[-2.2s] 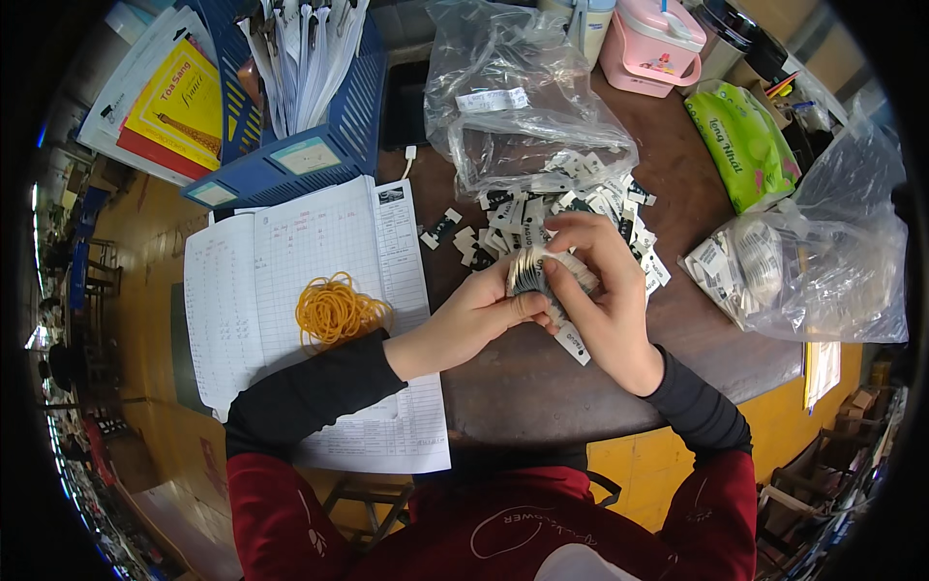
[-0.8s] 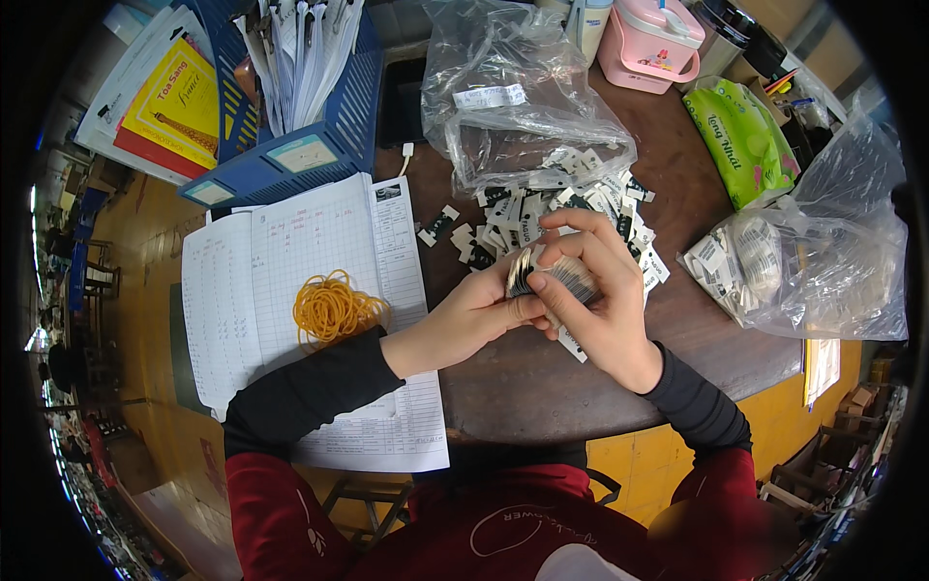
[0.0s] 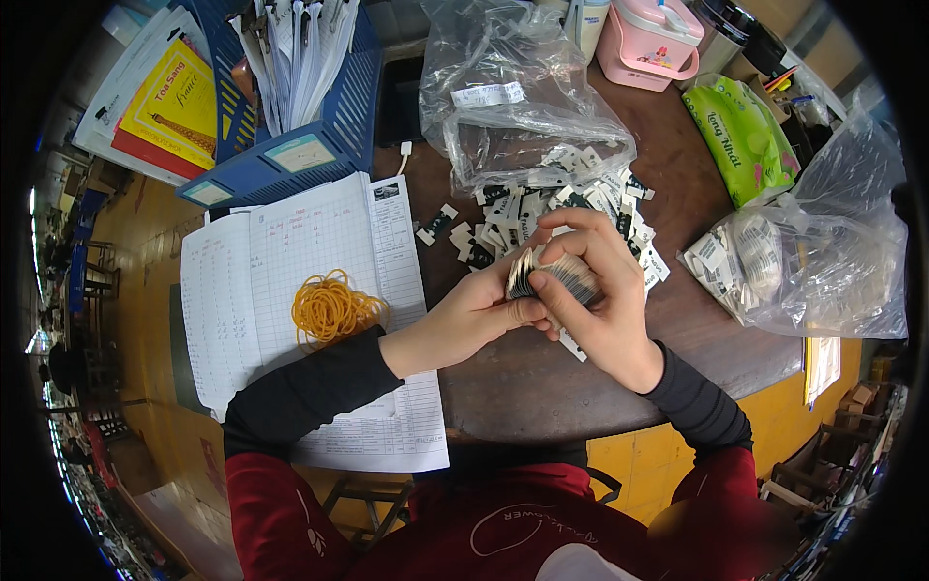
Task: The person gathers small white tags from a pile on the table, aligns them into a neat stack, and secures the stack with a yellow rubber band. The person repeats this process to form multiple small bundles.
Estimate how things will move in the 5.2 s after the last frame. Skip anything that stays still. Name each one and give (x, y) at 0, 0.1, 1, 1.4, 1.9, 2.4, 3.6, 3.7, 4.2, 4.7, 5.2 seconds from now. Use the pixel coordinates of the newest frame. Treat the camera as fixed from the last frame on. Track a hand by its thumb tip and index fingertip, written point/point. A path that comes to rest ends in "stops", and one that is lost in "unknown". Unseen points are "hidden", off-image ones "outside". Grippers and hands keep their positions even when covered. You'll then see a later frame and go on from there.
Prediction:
stack of white and black tags: (555, 279) (555, 279) (549, 278) (554, 279) (554, 281) (555, 282) (559, 286) (559, 286) (556, 287) (530, 295) (503, 249)
left hand: (542, 304)/(556, 280) (542, 303)/(556, 279) (544, 306)/(556, 250) (548, 313)/(561, 268) (544, 311)/(560, 268) (544, 312)/(560, 268) (543, 315)/(555, 239) (543, 314)/(557, 244) (550, 326)/(563, 280) (544, 329)/(553, 299) (519, 257)/(544, 247)
right hand: (541, 278)/(550, 261) (540, 279)/(550, 262) (542, 276)/(545, 260) (534, 283)/(547, 258) (539, 282)/(538, 265) (535, 281)/(537, 265) (531, 288)/(534, 266) (530, 289)/(534, 268) (541, 287)/(536, 263) (514, 307)/(503, 265) (589, 230)/(587, 199)

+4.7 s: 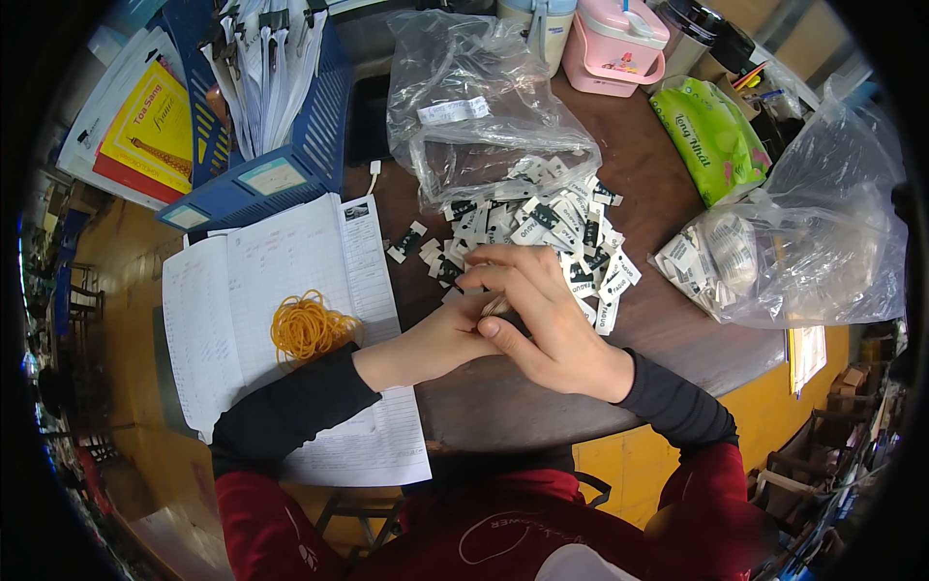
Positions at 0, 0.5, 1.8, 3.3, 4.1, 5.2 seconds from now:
stack of white and black tags: (501, 308) (472, 264) (476, 269) (467, 251) (476, 261) (457, 243)
small white and black tag: hidden (548, 220) (514, 256) hidden hidden hidden
small white and black tag: hidden hidden hidden (570, 223) (518, 285) hidden
left hand: (518, 341)/(526, 311) (488, 271)/(513, 260) (504, 277)/(518, 266) (489, 263)/(509, 239) (497, 276)/(520, 259) (472, 239)/(498, 234)
right hand: (485, 321)/(471, 281) (559, 240)/(555, 210) (524, 262)/(519, 248) (567, 225)/(564, 206) (535, 284)/(532, 272) (570, 238)/(567, 213)

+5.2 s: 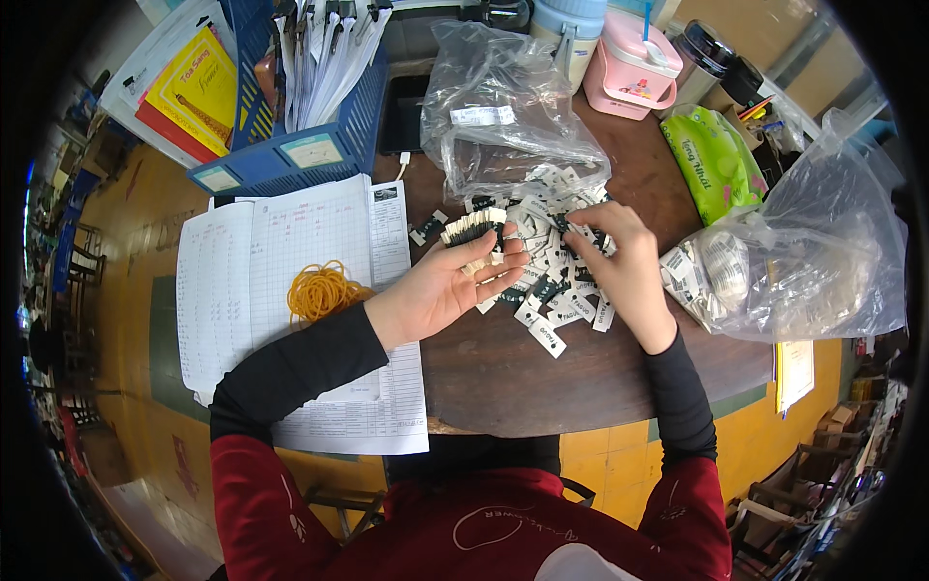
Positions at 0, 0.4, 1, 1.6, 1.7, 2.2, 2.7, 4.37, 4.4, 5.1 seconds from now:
stack of white and black tags: (475, 232) (476, 232) (481, 238) (483, 240) (487, 243) (496, 260) (491, 250) (501, 273) (501, 274) (514, 295)
small white and black tag: hidden hidden hidden (569, 233) (562, 253) (526, 262) hidden hidden hidden hidden
left hand: (489, 230)/(513, 230) (492, 234)/(515, 234) (501, 244)/(521, 236) (504, 247)/(520, 239) (507, 251)/(525, 245) (517, 269)/(531, 258) (510, 260)/(521, 248) (521, 290)/(538, 277) (522, 293)/(538, 279) (523, 279)/(544, 281)
right hand: (577, 240)/(577, 216) (569, 245)/(569, 229) (567, 250)/(565, 229) (583, 233)/(582, 219) (569, 240)/(567, 234) (538, 264)/(543, 261) (545, 256)/(545, 256) (511, 313)/(517, 227) (510, 312)/(518, 227) (506, 329)/(505, 237)

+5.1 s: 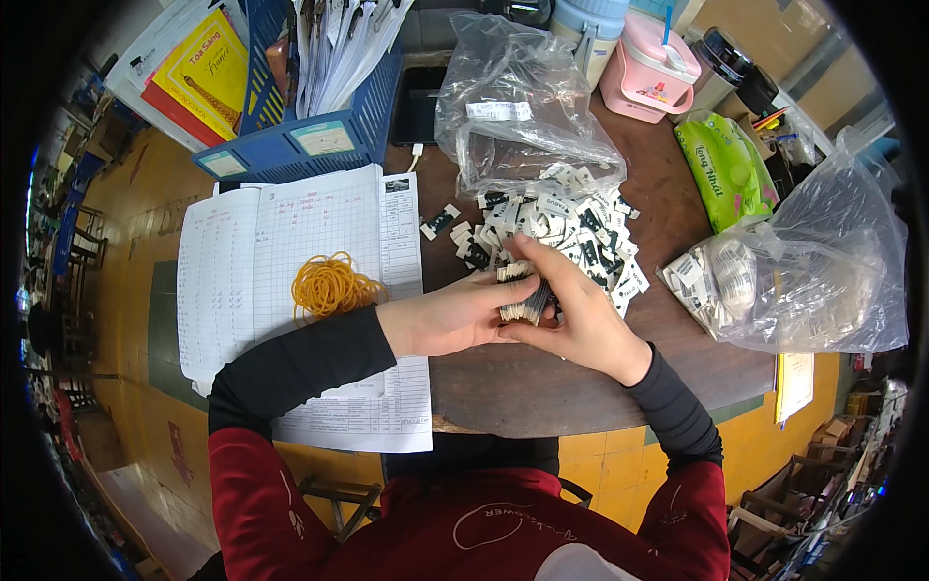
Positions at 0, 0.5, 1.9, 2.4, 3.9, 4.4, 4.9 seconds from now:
stack of white and black tags: (525, 293) (536, 308) (524, 293) (523, 323) (504, 366) (506, 368) (510, 373)
left hand: (535, 278)/(555, 281) (534, 274)/(557, 282) (530, 322)/(554, 292) (523, 364)/(544, 303) (495, 384)/(499, 350) (496, 384)/(500, 355) (497, 392)/(504, 359)
right hand: (516, 327)/(519, 235) (516, 333)/(509, 247) (533, 332)/(524, 229) (533, 346)/(510, 305) (518, 341)/(510, 339) (528, 329)/(524, 328) (524, 332)/(520, 334)

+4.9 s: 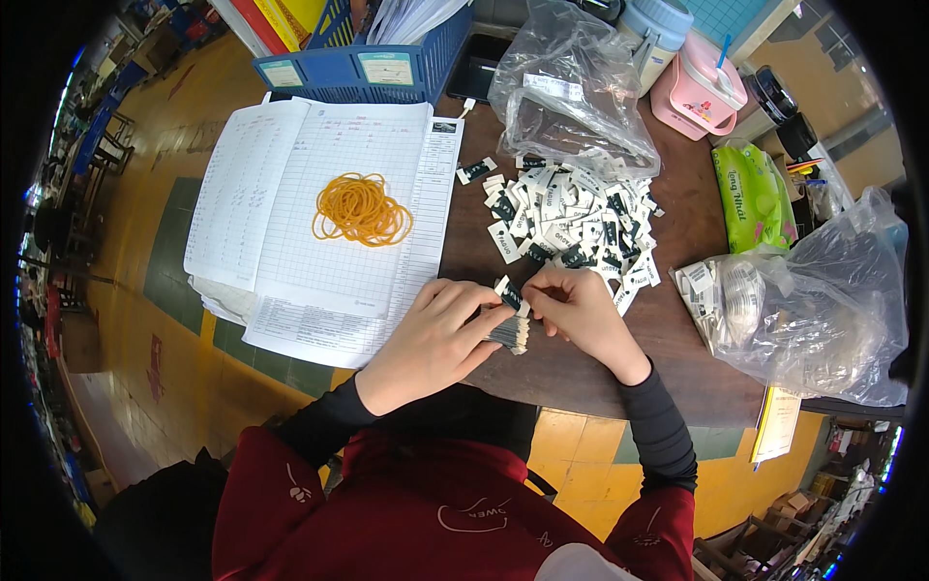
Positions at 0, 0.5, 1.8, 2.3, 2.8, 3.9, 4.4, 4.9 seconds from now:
stack of white and black tags: (509, 333) (509, 327) hidden hidden (525, 358) (387, 270) (419, 272) (385, 274)
left hand: (491, 349)/(507, 316) (494, 345)/(508, 307) (500, 353)/(513, 295) (505, 353)/(520, 300) (506, 375)/(523, 322) (373, 282)/(391, 260) (418, 302)/(407, 239) (353, 282)/(384, 243)
right hand: (531, 296)/(527, 298) (532, 303)/(534, 273) (533, 341)/(527, 302) (540, 347)/(531, 307) (625, 359)/(639, 322) (479, 193)/(475, 186) (447, 327)/(439, 204) (506, 298)/(549, 323)

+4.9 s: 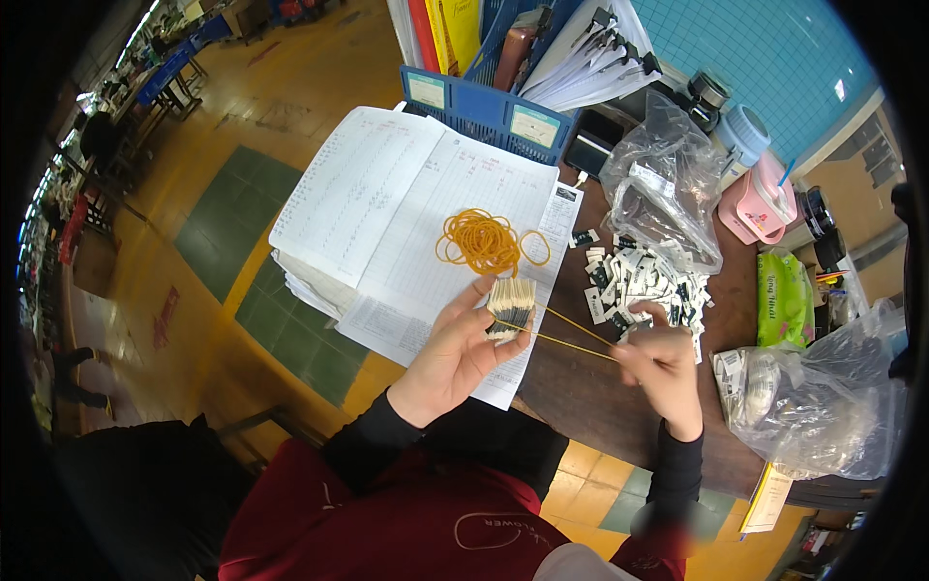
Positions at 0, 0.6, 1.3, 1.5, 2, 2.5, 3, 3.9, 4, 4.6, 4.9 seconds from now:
stack of white and black tags: (509, 309) (588, 397) (592, 337) (606, 372) (599, 376) (602, 402) (597, 362) (597, 406) (595, 407) (648, 383) (659, 319)
yellow rubber band: (569, 334) (630, 370) (603, 382) (633, 399) (569, 412) (619, 423) (600, 403) (613, 406) (611, 407) (658, 403) (670, 343)
left hand: (486, 310)/(507, 281) (570, 394)/(576, 351) (574, 348)/(551, 324) (581, 374)/(573, 342) (575, 384)/(558, 358) (583, 409)/(557, 375) (576, 374)/(542, 346) (568, 417)/(557, 411) (566, 418)/(559, 412) (604, 419)/(622, 341) (664, 338)/(672, 304)
right hand: (611, 350)/(633, 376) (607, 382)/(668, 300) (612, 465)/(602, 474) (673, 406)/(670, 400) (545, 459)/(552, 444) (615, 467)/(647, 364) (614, 450)/(607, 450) (595, 406)/(634, 366) (598, 407)/(623, 375) (627, 409)/(670, 385) (648, 358)/(688, 338)

